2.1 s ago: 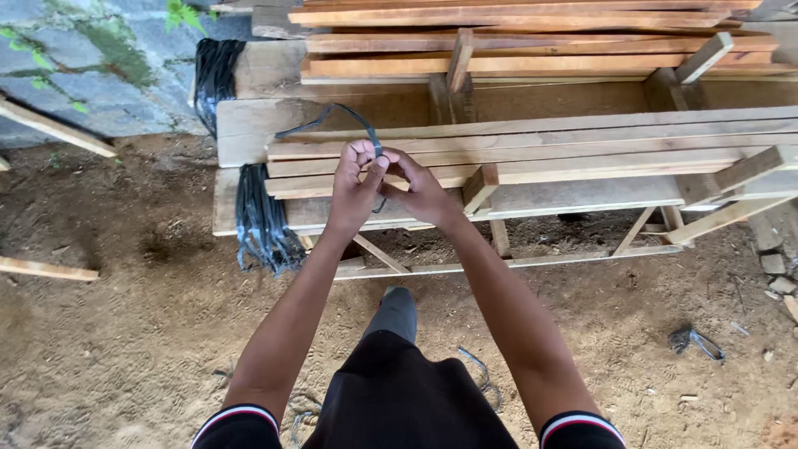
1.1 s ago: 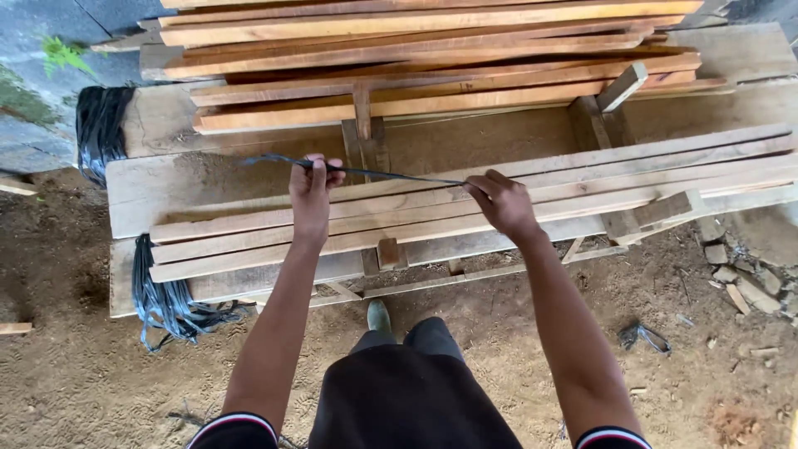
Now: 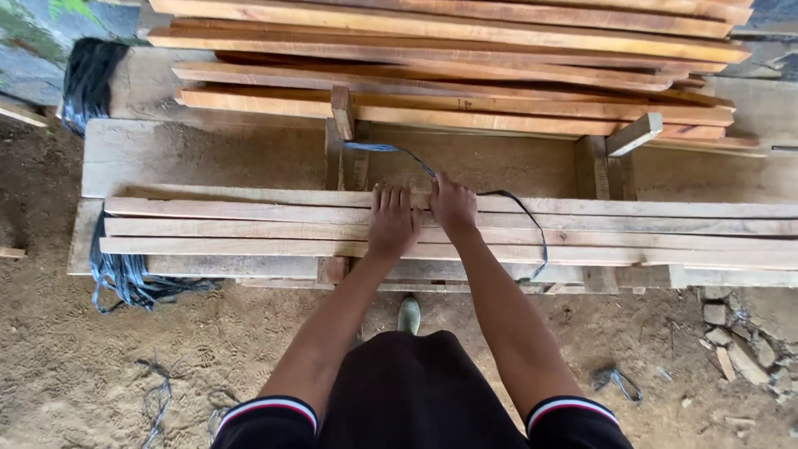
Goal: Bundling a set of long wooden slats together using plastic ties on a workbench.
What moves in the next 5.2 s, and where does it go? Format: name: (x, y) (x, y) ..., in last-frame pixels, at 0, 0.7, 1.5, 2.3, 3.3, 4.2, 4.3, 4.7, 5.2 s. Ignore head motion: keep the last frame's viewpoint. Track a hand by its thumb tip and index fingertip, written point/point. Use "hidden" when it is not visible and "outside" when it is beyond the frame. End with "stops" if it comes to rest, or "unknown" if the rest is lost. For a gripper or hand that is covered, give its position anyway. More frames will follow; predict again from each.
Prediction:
dark blue-black plastic tie strip: (480, 193) (469, 190) (461, 186) (474, 187) (477, 179) (412, 218) (412, 220) (409, 225) (399, 181)
left hand: (419, 204)/(407, 192) (410, 199)/(404, 195) (406, 277)/(412, 268) (422, 248)/(411, 249) (403, 268)/(410, 261) (386, 275)/(383, 263) (384, 282)/(377, 263) (388, 288)/(395, 282) (385, 249)/(391, 247)
right hand: (436, 182)/(438, 183) (419, 182)/(420, 187) (418, 178)/(415, 179) (420, 186)/(420, 188) (408, 169)/(417, 165) (414, 254)/(406, 249) (414, 261)/(405, 254) (410, 262)/(395, 250) (387, 190)/(384, 202)

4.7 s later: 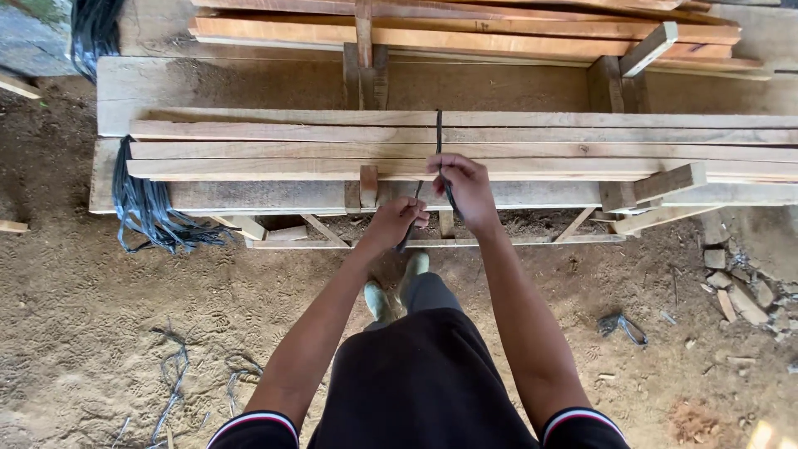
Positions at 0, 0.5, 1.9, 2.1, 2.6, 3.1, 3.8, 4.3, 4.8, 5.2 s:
dark blue-black plastic tie strip: (439, 137) (430, 86) (423, 139) (421, 148) (426, 145) (420, 163) (422, 151) (426, 132) (427, 132) (431, 147)
left hand: (418, 208)/(423, 205) (418, 159)/(423, 159) (414, 83)/(417, 79) (414, 94)/(417, 78) (436, 87)/(433, 93) (421, 104)/(421, 102) (431, 88)/(430, 85) (430, 67)/(430, 64) (439, 72)/(436, 72) (447, 95)/(437, 88)
right hand: (444, 169)/(429, 158) (420, 92)/(417, 109) (446, 68)/(434, 89) (447, 77)/(438, 80) (439, 82)/(434, 81) (421, 108)/(422, 108) (421, 83)/(415, 81) (430, 82)/(428, 77) (441, 71)/(438, 77) (461, 70)/(454, 78)

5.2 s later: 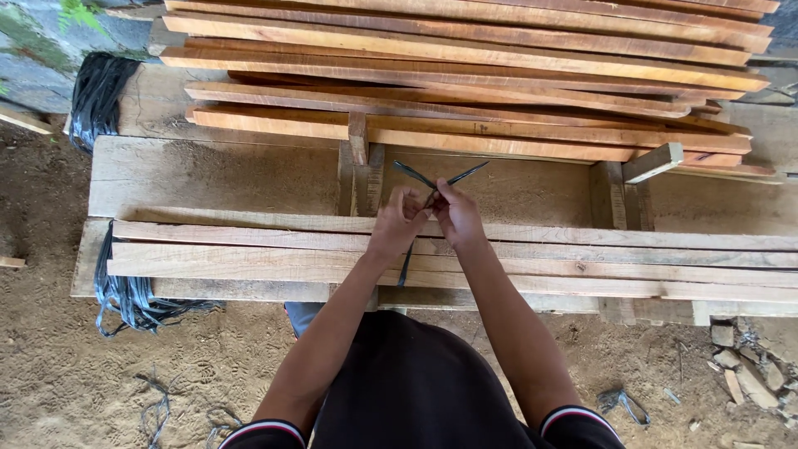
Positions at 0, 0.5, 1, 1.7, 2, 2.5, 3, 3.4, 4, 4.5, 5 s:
dark blue-black plastic tie strip: (408, 256) (400, 255) (414, 248) (408, 241) (407, 239) (404, 242) (411, 242) (404, 238) (403, 239) (399, 240) (398, 235)
left hand: (426, 209)/(417, 197) (411, 204)/(419, 221) (419, 202)/(418, 199) (413, 198)/(418, 197) (410, 197)/(411, 193) (405, 192)/(405, 201) (393, 195)/(393, 209) (394, 191)/(393, 206) (383, 181)/(396, 200) (382, 198)/(393, 216) (385, 204)/(396, 216)
right hand: (443, 179)/(437, 185) (417, 213)/(423, 224) (429, 212)/(425, 207) (429, 173)/(431, 182) (420, 181)/(422, 179) (417, 193)/(423, 198) (418, 192)/(427, 200) (408, 182)/(415, 186) (409, 158)/(407, 168) (420, 157)/(426, 173) (395, 159)/(393, 180)

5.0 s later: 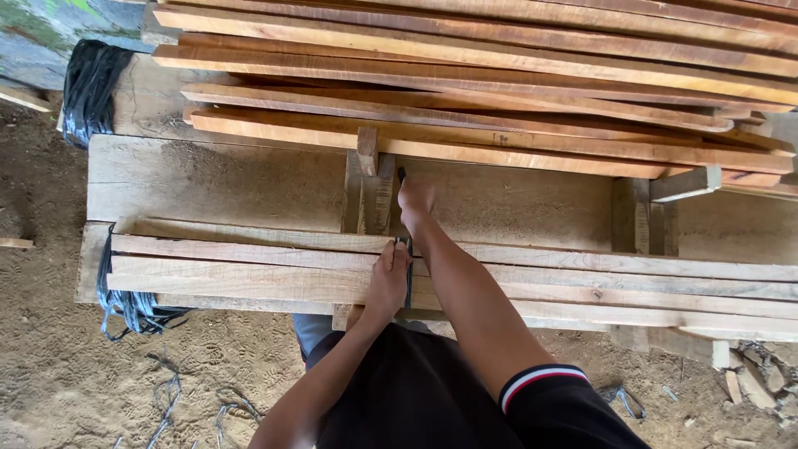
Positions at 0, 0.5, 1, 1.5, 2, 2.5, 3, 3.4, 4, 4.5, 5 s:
dark blue-black plastic tie strip: (409, 262) (408, 262) (413, 275) (417, 278) (415, 276) (423, 267) (414, 261) (404, 268) (412, 268) (408, 267) (415, 267)
left hand: (398, 242)/(409, 251) (378, 240)/(383, 249) (410, 274)/(411, 256) (402, 277)/(407, 272) (403, 270)/(405, 266) (423, 250)/(406, 241) (405, 222)/(414, 236) (402, 231)/(397, 253) (403, 243)/(400, 263) (407, 234)/(409, 248) (413, 250)/(423, 265)
right hand: (410, 173)/(406, 195) (413, 179)/(411, 182) (419, 221)/(413, 238) (427, 221)/(430, 238) (425, 220)/(431, 234) (440, 216)/(431, 222) (424, 186)/(424, 198) (404, 178)/(412, 188) (409, 194)/(412, 204) (418, 186)/(417, 197) (412, 189)/(412, 204)

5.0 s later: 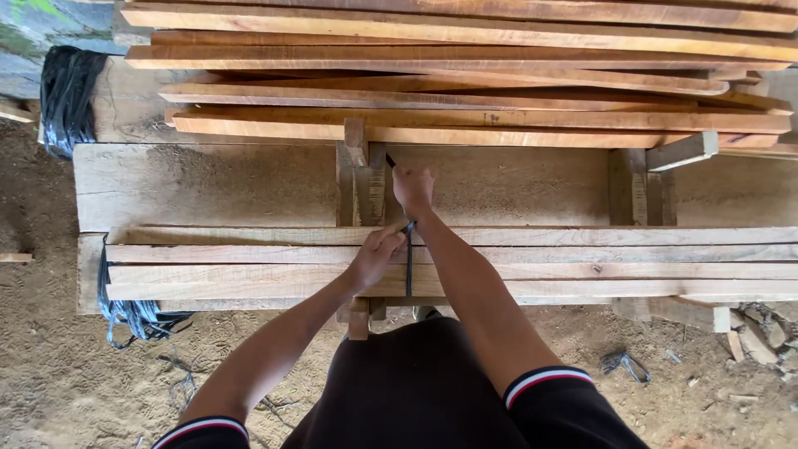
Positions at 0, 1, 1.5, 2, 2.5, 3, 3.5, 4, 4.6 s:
left hand: (404, 232)/(416, 246) (397, 226)/(402, 243) (411, 250)/(404, 261) (400, 227)/(390, 240) (411, 239)/(406, 259) (399, 225)/(395, 239) (405, 231)/(405, 251) (409, 230)/(415, 249) (407, 204)/(401, 221)
right hand: (400, 171)/(402, 186) (402, 170)/(397, 184) (398, 181)/(401, 191) (404, 166)/(400, 183) (406, 172)/(405, 188) (401, 171)/(400, 191) (406, 171)/(409, 188) (400, 183)/(401, 198) (439, 177)/(436, 191)

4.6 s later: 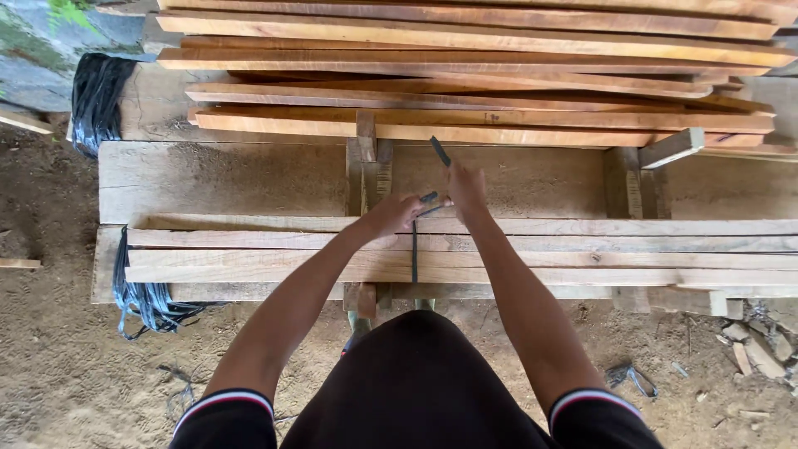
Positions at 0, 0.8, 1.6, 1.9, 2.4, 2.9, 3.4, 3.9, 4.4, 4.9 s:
dark blue-black plastic tie strip: (415, 234) (408, 236) (411, 230) (415, 240) (418, 239) (423, 249) (420, 250) (419, 255) (418, 256) (417, 247)
left hand: (421, 193)/(415, 209) (402, 185)/(404, 196) (415, 201)/(411, 217) (415, 198)/(416, 214) (423, 212)/(424, 211) (425, 225)/(415, 217) (419, 216)/(413, 217) (420, 217)/(416, 213) (424, 226)/(410, 211) (414, 221)/(398, 210)
right hand: (452, 169)/(448, 182) (416, 242)/(414, 221) (418, 245)/(414, 227) (419, 244)/(413, 224) (449, 231)/(442, 200) (418, 200)/(413, 162) (424, 223)/(428, 205) (420, 226)/(418, 212) (419, 224)/(416, 213) (420, 219)/(419, 216)

